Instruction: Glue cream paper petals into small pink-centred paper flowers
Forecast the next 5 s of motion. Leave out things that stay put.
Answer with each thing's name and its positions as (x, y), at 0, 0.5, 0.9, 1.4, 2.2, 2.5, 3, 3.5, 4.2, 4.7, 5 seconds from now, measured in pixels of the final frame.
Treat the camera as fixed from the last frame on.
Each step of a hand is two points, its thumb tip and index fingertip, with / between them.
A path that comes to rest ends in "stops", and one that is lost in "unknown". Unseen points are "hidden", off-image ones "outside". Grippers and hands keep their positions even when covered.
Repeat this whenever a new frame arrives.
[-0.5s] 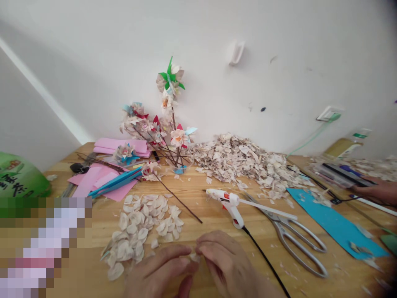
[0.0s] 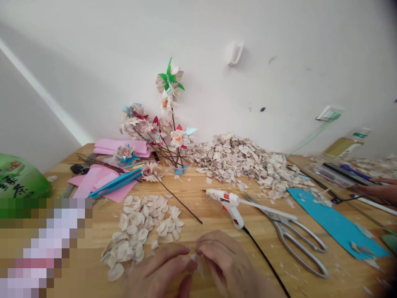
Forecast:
small pink-centred paper flower: (196, 262) (196, 264) (195, 263) (193, 257) (190, 251) (191, 250) (191, 249) (191, 252) (191, 257) stops
right hand: (209, 255)/(197, 257) (206, 248)/(197, 258) (209, 249)/(202, 245) (203, 250)/(195, 231) (191, 249)/(200, 231) (187, 258)/(199, 230) (186, 252)/(201, 228) (186, 253)/(203, 230) (186, 254)/(201, 235) stops

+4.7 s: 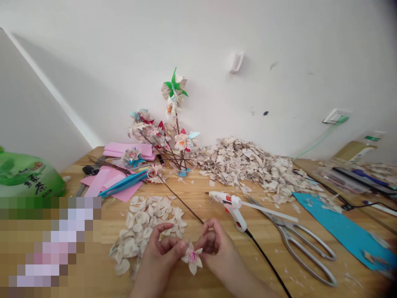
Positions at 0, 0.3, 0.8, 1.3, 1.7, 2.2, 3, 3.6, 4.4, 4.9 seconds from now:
left hand: (187, 238)/(172, 227) (187, 237)/(175, 229) (191, 242)/(173, 227) (188, 240)/(173, 232) (186, 241)/(167, 242) (185, 238)/(172, 235) (183, 241)/(172, 232) (143, 207)/(132, 205) (142, 214)/(142, 202) (137, 213)/(140, 201)
right hand: (186, 255)/(204, 235) (188, 254)/(204, 235) (187, 252)/(206, 234) (186, 254)/(204, 234) (188, 255)/(203, 236) (190, 253)/(203, 236) (191, 256)/(201, 238) (201, 248)/(194, 241) (207, 228)/(201, 224) (188, 256)/(185, 203)

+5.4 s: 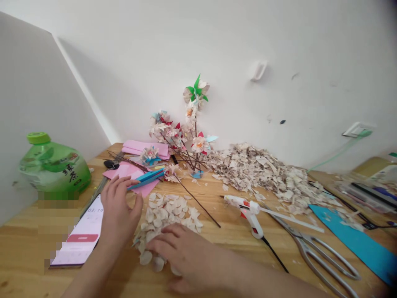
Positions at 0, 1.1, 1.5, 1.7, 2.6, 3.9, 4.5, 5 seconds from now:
left hand: (140, 191)/(139, 183) (149, 189)/(157, 193) (163, 199)/(169, 205) (155, 193)/(159, 196) (157, 195)/(159, 196) (155, 197)/(154, 191) (149, 198)/(150, 188) (163, 196)/(167, 196)
right hand: (166, 289)/(147, 250) (185, 203)/(176, 190) (186, 208)/(172, 193) (185, 210)/(175, 195) (181, 231)/(164, 211) (178, 203)/(172, 192) (171, 209)/(160, 198) (172, 207)/(169, 193)

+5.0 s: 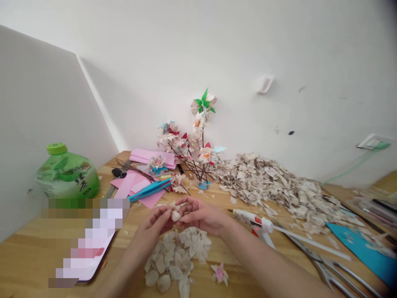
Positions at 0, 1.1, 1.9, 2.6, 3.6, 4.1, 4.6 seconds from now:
cream paper petal: hidden (178, 207) (182, 215) (187, 226) hidden hidden hidden
cream paper petal: hidden hidden hidden hidden hidden (194, 210) (189, 220)
left hand: (172, 209)/(175, 209) (171, 213)/(167, 208) (181, 215)/(174, 208) (189, 225)/(177, 211) (168, 226)/(167, 206) (171, 226)/(169, 205) (190, 226)/(180, 214)
right hand: (182, 223)/(177, 206) (185, 218)/(178, 208) (183, 225)/(188, 211) (188, 222)/(195, 209) (198, 229)/(194, 212) (199, 219)/(196, 208) (196, 230)/(199, 216)

